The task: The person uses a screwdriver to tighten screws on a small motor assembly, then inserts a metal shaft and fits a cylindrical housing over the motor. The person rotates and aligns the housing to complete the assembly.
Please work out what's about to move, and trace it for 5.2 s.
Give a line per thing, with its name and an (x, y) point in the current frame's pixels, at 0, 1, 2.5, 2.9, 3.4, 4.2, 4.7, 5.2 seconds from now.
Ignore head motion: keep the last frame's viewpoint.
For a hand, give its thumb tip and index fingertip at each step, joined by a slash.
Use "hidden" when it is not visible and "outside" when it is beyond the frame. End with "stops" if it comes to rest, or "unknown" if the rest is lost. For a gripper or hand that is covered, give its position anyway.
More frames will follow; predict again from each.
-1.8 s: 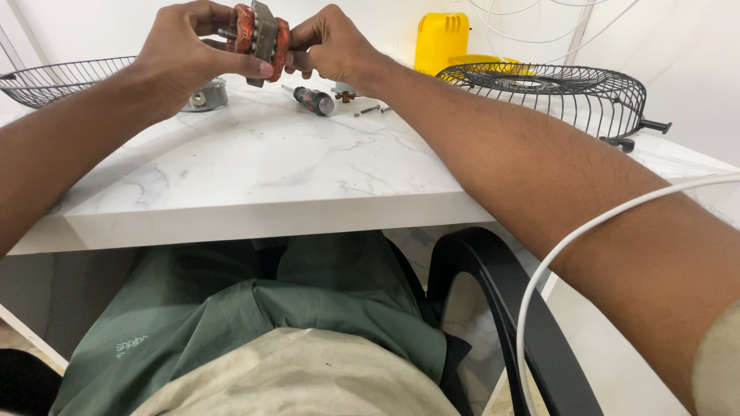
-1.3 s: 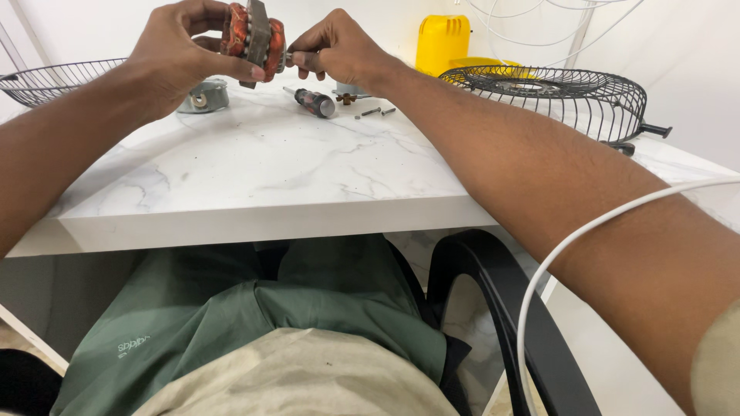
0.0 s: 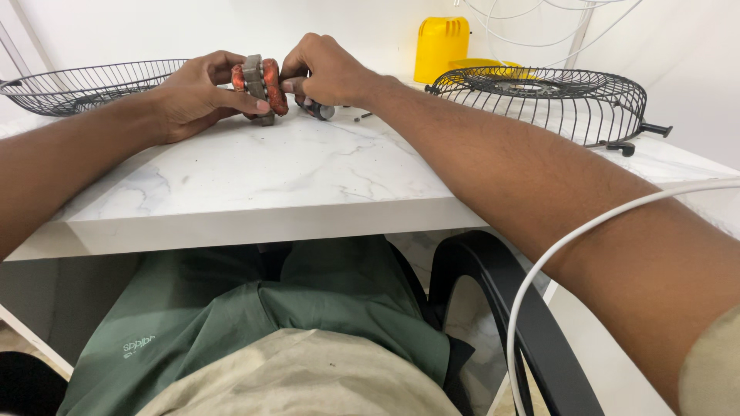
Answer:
left hand: (260, 113)/(255, 67) (220, 115)/(220, 94) (231, 101)/(242, 100) (230, 100)/(243, 97) (224, 98)/(228, 97) (224, 94)/(227, 107) (226, 96)/(229, 111) (234, 106)/(239, 106)
right hand: (290, 86)/(290, 93) (306, 122)/(309, 106) (310, 102)/(311, 98) (308, 100)/(308, 98) (305, 90)/(311, 94) (316, 100)/(314, 93) (308, 82)/(316, 96) (280, 100)/(276, 92)

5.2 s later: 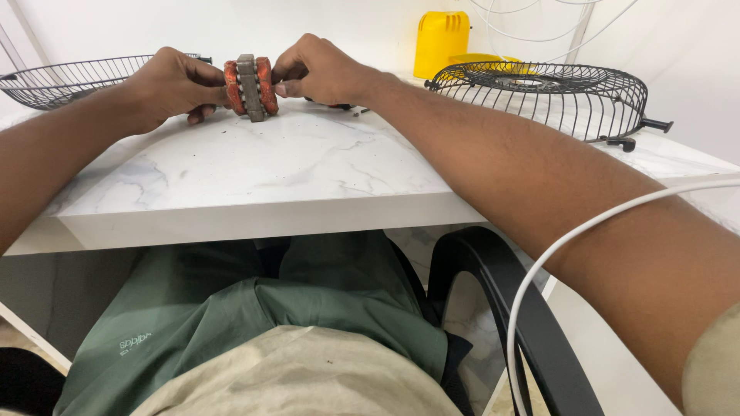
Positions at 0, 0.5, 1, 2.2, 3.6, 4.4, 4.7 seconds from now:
motor stator with copper coils: (251, 88) (250, 86) (254, 84) (258, 87) (255, 86) (229, 83) (225, 82)
metal rotor shaft: (281, 84) (283, 84) (287, 82) (305, 88) (301, 88) (279, 86) (277, 85)
grey cylindrical motor housing: hidden (367, 75) (367, 75) (358, 82) (331, 34) (323, 72) (324, 70)
left hand: (232, 98)/(237, 99) (237, 92)/(243, 87) (239, 89)/(245, 80) (218, 109)/(213, 88) (273, 119)/(257, 64) (249, 117)/(227, 64) (245, 116)/(223, 65)
right hand: (278, 93)/(275, 84) (278, 93)/(272, 81) (287, 93)/(276, 83) (350, 90)/(367, 75) outside/(325, 36) (314, 32)/(322, 64) (323, 36)/(317, 70)

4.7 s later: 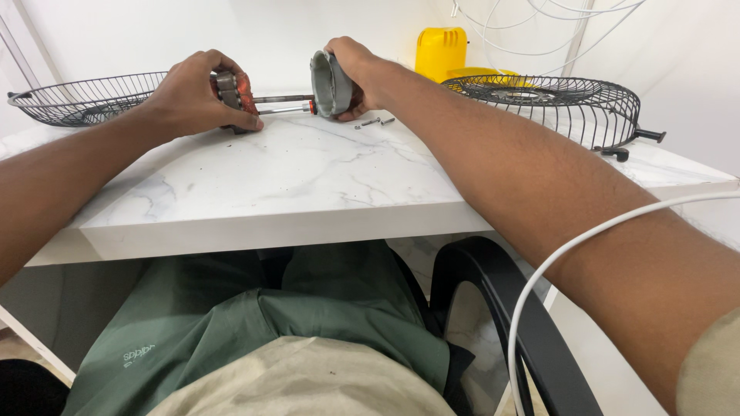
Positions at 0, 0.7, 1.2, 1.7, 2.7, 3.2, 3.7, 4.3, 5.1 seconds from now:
motor stator with copper coils: (235, 96) (241, 95) (245, 94) (245, 94) (250, 94) stops
metal rotor shaft: (283, 98) (287, 90) (284, 90) (278, 90) (298, 86) (305, 90) (310, 94) (298, 95) hidden
grey cylindrical motor housing: (330, 84) (316, 83) (311, 83) (304, 89) (280, 89) (286, 92) (279, 94) stops
left hand: (253, 128)/(233, 80) (265, 124)/(237, 75) (270, 124)/(240, 75) (272, 125)/(244, 76) (272, 128)/(244, 71) (249, 121)/(243, 71) (248, 121)/(238, 55) (253, 122)/(238, 47) (255, 109)/(250, 75)
right hand: (328, 52)/(323, 84) (316, 45)/(317, 73) (307, 44)/(312, 73) (292, 49)/(295, 81) (295, 86)/(295, 88) (305, 99)/(299, 90) (289, 67)/(289, 86) (277, 88)/(280, 81) (274, 119)/(276, 67)

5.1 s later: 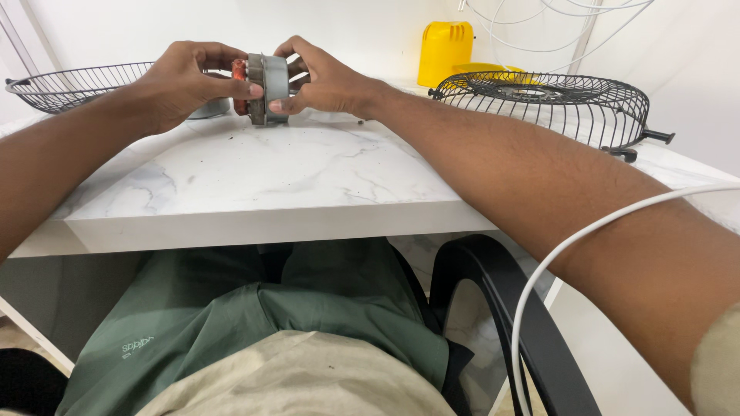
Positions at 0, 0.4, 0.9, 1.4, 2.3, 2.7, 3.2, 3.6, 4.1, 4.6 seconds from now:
left hand: (252, 100)/(247, 66) (253, 74)/(252, 69) (257, 78)/(256, 74) (255, 84)/(256, 70) (255, 84)/(261, 71) (257, 85)/(261, 71) (258, 88)/(257, 68) (259, 90)/(257, 68) (261, 97)/(255, 63) (258, 101)/(257, 58)
right hand: (271, 111)/(274, 58) (270, 95)/(278, 52) (273, 118)/(274, 76) (273, 121)/(266, 77) (280, 123)/(269, 74) (281, 122)/(275, 77) (283, 122)/(273, 70) (286, 123)/(280, 77) (288, 123)/(283, 83) (290, 125)/(273, 74)

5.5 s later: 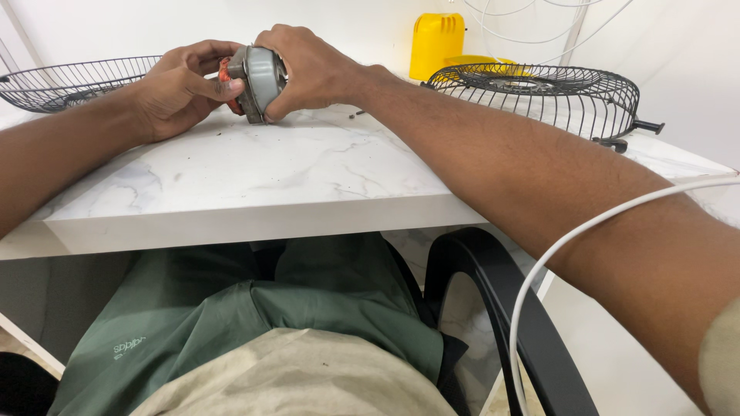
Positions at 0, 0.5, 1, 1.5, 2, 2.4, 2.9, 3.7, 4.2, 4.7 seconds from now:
motor stator with copper coils: (237, 86) (239, 84) (240, 80) (229, 91) (232, 96) (226, 95) (224, 95) (251, 91) (259, 104) (263, 107)
metal rotor shaft: hidden hidden hidden (280, 77) (273, 66) (276, 67) (289, 53) (272, 23) (259, 28) (249, 32)
grey cylindrical motor housing: (264, 81) (268, 82) (268, 80) (256, 82) (253, 78) (247, 82) (241, 79) (255, 64) (256, 74) (256, 81)
left hand: (242, 90)/(247, 54) (245, 86)/(252, 57) (255, 97)/(244, 51) (246, 94)/(232, 54) (240, 101)/(239, 64) (235, 94)/(237, 71) (229, 83)/(227, 72) (251, 78)/(250, 70) (252, 95)/(253, 85) (249, 102)/(251, 87)
right hand: (275, 121)/(261, 64) (273, 121)/(263, 66) (272, 121)/(265, 71) (285, 80)/(288, 79) (275, 64)/(285, 57) (259, 43)/(274, 42) (246, 64)/(265, 72) (260, 112)/(274, 61) (267, 122)/(277, 64) (248, 70)/(268, 58)

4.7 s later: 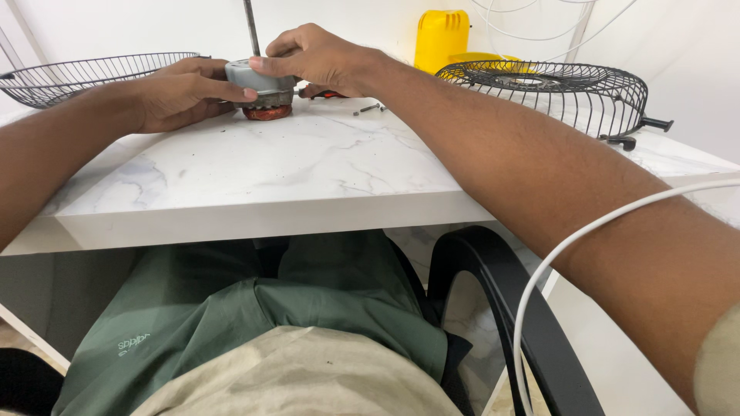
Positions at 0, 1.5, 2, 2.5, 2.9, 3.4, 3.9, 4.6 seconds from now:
motor stator with copper coils: (266, 104) (258, 84) (260, 83) (262, 85) (262, 85) (267, 84) (273, 79) (266, 73)
metal rotor shaft: (252, 28) (237, 26) (238, 28) (240, 35) (270, 103) (285, 101) hidden hidden
grey cylindrical motor housing: (259, 77) (249, 55) (246, 51) (246, 50) (247, 50) (241, 57) (243, 66) (236, 65)
left hand: (252, 99)/(254, 84) (221, 98)/(222, 52) (225, 96)/(222, 54) (226, 94)/(226, 61) (224, 92)/(222, 56) (234, 91)/(217, 59) (249, 83)/(221, 59) (246, 77)/(231, 62)
right hand: (251, 66)/(270, 54) (278, 108)/(263, 45) (273, 122)/(257, 25) (273, 126)/(262, 33) (288, 98)/(267, 45) (297, 90)/(268, 47) (261, 108)/(270, 62) (251, 97)/(274, 43)

